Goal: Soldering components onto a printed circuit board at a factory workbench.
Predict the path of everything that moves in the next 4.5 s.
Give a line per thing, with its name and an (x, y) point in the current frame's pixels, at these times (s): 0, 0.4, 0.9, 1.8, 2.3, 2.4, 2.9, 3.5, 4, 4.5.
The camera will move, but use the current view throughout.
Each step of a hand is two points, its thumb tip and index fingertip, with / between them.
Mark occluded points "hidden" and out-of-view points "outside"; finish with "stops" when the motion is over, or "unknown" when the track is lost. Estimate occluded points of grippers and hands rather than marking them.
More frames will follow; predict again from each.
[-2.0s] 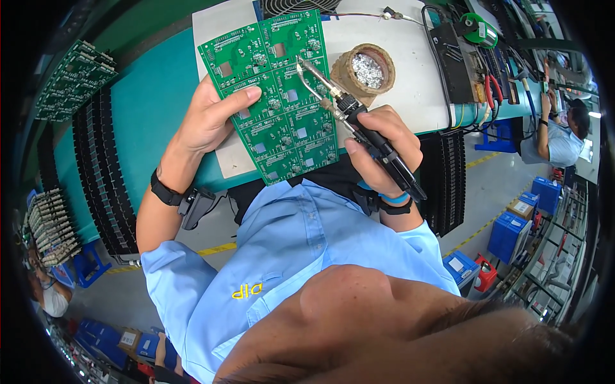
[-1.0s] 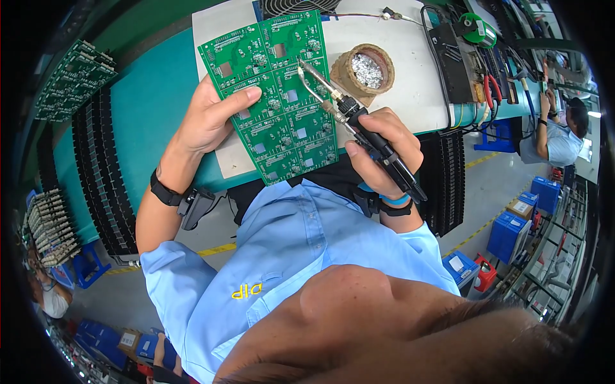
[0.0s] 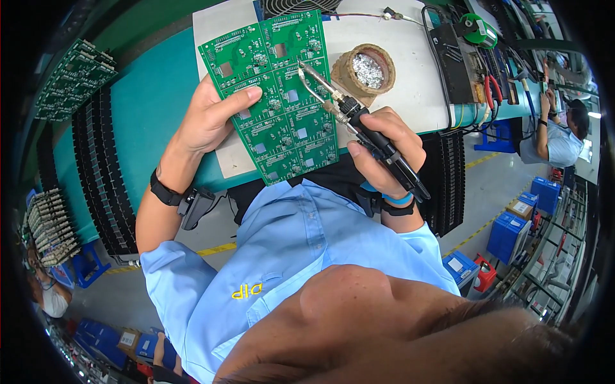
black soldering iron with solder feeder: (376, 128) (382, 128) (388, 121) (361, 130) (360, 130) (360, 130) (360, 131) (393, 124) (359, 137) (356, 135)

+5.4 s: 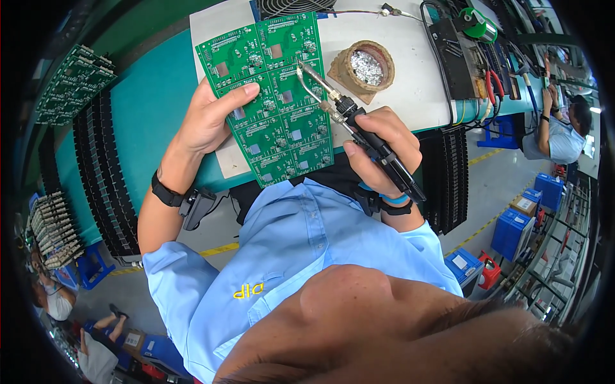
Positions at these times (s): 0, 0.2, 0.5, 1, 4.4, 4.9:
black soldering iron with solder feeder: (361, 130) (362, 131) (390, 124) (363, 131) (368, 132) (398, 119)
right hand: (347, 144)/(358, 116) (348, 146)/(359, 118) (370, 140)/(387, 116) (351, 146)/(362, 118) (355, 147)/(369, 118) (378, 129)/(393, 109)

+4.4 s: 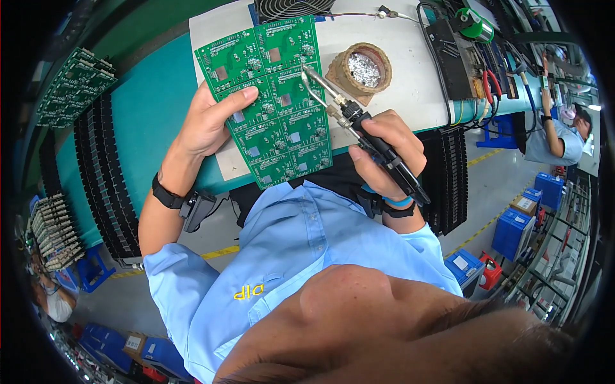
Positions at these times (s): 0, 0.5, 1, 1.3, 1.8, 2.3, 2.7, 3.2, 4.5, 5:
black soldering iron with solder feeder: (366, 133) (396, 120) (377, 118) (378, 113) (378, 112) (371, 114) (370, 115) (372, 114) (369, 136) (369, 136)
right hand: (353, 149)/(366, 119) (377, 130)/(391, 110) (360, 139)/(377, 112) (360, 130)/(378, 103) (362, 125)/(379, 100) (355, 123)/(371, 103) (355, 124)/(370, 104) (359, 123)/(372, 104) (355, 149)/(367, 124) (356, 149)/(368, 124)

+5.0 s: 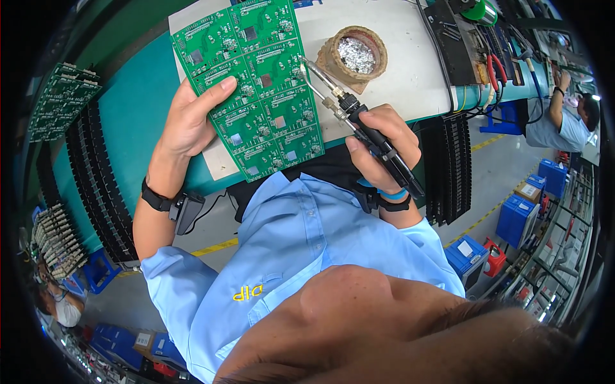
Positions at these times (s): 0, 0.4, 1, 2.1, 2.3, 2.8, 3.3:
green circuit board panel: (254, 86) (254, 79) (271, 79) (271, 69) (270, 70) (261, 73) (253, 75)
black soldering iron with solder feeder: (363, 127) (384, 105) (350, 119) (311, 151) stops
left hand: (230, 80)/(241, 54) (220, 68)/(240, 48) (225, 63)/(245, 50) (231, 62)/(246, 52) (230, 64)/(245, 54) (225, 67)/(245, 47) (218, 79)/(240, 51)
right hand: (350, 141)/(362, 114) (371, 120)/(388, 97) (336, 152)/(357, 119) (307, 168)/(305, 145) stops

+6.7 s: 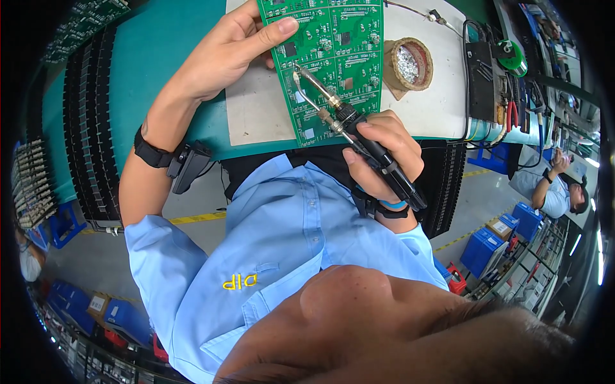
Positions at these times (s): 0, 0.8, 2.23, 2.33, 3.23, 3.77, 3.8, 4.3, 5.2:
black soldering iron with solder feeder: (358, 134) (371, 138) (353, 135) (354, 135) (425, 117) (367, 132) (367, 131) (367, 126) (377, 128)
left hand: (290, 26)/outside (288, 28)/outside (254, 49)/(292, 12) (297, 19)/(311, 3) (287, 10)/(307, 0) (273, 15)/(291, 6) (270, 15)/(288, 6) (270, 12)/(289, 1) (264, 10)/(288, 0)
right hand: (346, 152)/(362, 123) (360, 157)/(378, 128) (340, 154)/(354, 128) (341, 155)/(357, 128) (400, 127)/(427, 114) (351, 148)/(369, 125) (351, 147)/(370, 125) (353, 143)/(373, 119) (360, 149)/(385, 131)

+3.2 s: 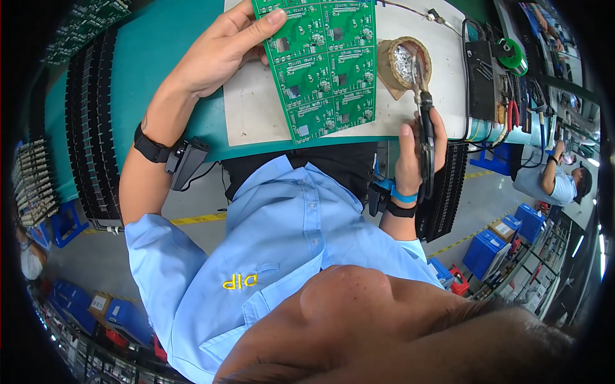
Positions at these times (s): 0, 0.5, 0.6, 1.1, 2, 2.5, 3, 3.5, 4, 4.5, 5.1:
black soldering iron with solder feeder: (424, 117) (364, 132) (364, 130) (365, 126) (374, 128) (367, 126) (362, 126) (364, 128) (366, 128) (367, 129) (370, 133)
left hand: (284, 11)/(305, 1) (270, 16)/(289, 7) (268, 16)/(286, 7) (268, 13)/(287, 2) (262, 11)/(286, 1) (264, 9)/outside (263, 11)/outside stops
right hand: (399, 127)/(426, 114) (349, 147)/(366, 124) (349, 147)/(367, 124) (350, 142)/(370, 118) (358, 149)/(382, 129) (352, 145)/(373, 121) (347, 142)/(366, 118) (348, 143)/(367, 118) (350, 145)/(368, 119) (353, 146)/(373, 119) (357, 149)/(373, 118)

